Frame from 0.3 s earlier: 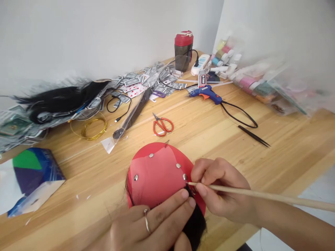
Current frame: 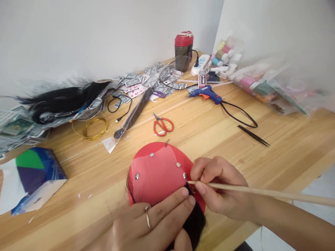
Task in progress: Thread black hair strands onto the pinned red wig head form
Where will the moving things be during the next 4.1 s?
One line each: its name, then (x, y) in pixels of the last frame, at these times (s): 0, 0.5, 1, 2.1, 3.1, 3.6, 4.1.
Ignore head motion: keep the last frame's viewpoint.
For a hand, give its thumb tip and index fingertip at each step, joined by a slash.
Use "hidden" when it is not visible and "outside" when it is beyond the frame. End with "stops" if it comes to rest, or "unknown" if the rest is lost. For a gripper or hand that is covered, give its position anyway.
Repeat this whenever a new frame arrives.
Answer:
long wooden stick: (267, 193) (268, 172) (246, 147) (234, 143) (227, 144) (272, 161) (240, 147)
left hand: (170, 214)/(192, 205) (176, 222)/(181, 241) (180, 224)/(182, 238) (167, 182)/(167, 190) (168, 200)/(177, 216) (164, 195)/(172, 213) (165, 191)/(174, 204)
right hand: (194, 182)/(209, 190) (194, 178)/(206, 179) (192, 173)/(203, 171) (189, 166)/(195, 164) (189, 165)/(196, 162) (195, 178)/(204, 181) (195, 171)/(204, 170)

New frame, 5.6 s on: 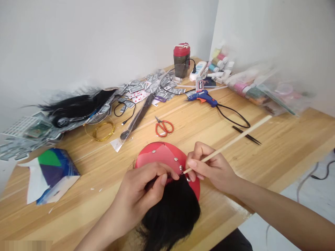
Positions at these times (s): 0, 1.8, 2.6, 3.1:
long wooden stick: (228, 144) (295, 142) (183, 228) (276, 186)
left hand: (166, 175)/(176, 182) (102, 194)/(115, 182) (166, 197)/(164, 211) (166, 198)/(165, 219)
right hand: (188, 160)/(198, 167) (232, 109)/(228, 113) (175, 240)/(177, 244) (212, 157)/(193, 148)

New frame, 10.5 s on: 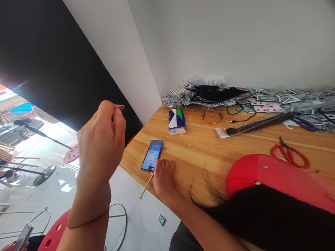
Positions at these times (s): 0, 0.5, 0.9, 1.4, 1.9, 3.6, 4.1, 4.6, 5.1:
long wooden stick: (148, 184) (152, 188) hidden outside hidden outside outside hidden hidden
left hand: (114, 111)/(121, 116) (156, 112)/(162, 112) (274, 139)/(283, 139) (309, 161)/(315, 166) (305, 219)/outside unknown
right hand: (156, 170)/(156, 165) (156, 175)/(163, 160) unknown

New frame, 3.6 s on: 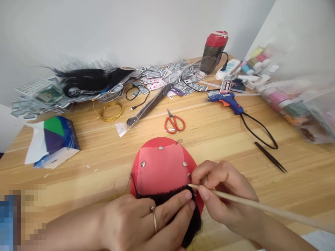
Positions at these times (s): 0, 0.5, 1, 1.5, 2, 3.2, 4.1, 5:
long wooden stick: (264, 207) (266, 185) (277, 161) (272, 160) (260, 155) (255, 156) (273, 165) (258, 158)
right hand: (199, 183)/(210, 194) (198, 177)/(211, 187) (198, 169)/(205, 177) (201, 167)/(205, 176) (200, 165)/(203, 169) (199, 171)/(205, 178) (204, 171)/(201, 181) (205, 170)/(208, 180)

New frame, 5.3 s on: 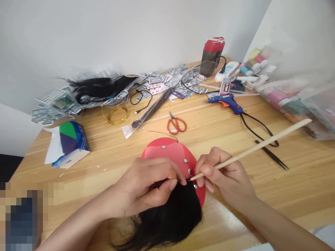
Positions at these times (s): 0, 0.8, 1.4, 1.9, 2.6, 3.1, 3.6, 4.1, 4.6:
long wooden stick: (251, 150) (244, 148) (249, 150) (248, 151) (250, 151) (253, 155) (263, 159) (269, 186) (272, 165)
thin black hair strand: hidden (176, 181) (168, 175) (160, 168) (178, 175) (173, 175) (175, 174) (174, 177) (176, 182)
left hand: (175, 179)/(177, 192) (155, 187)/(160, 198) unknown
right hand: (200, 164)/(207, 175) (201, 155)/(211, 172) (201, 156)/(210, 174) (201, 155)/(212, 173) (201, 157)/(210, 174) (200, 158)/(209, 175) (202, 159)/(212, 178) (207, 168)/(208, 186) (202, 161)/(214, 182)

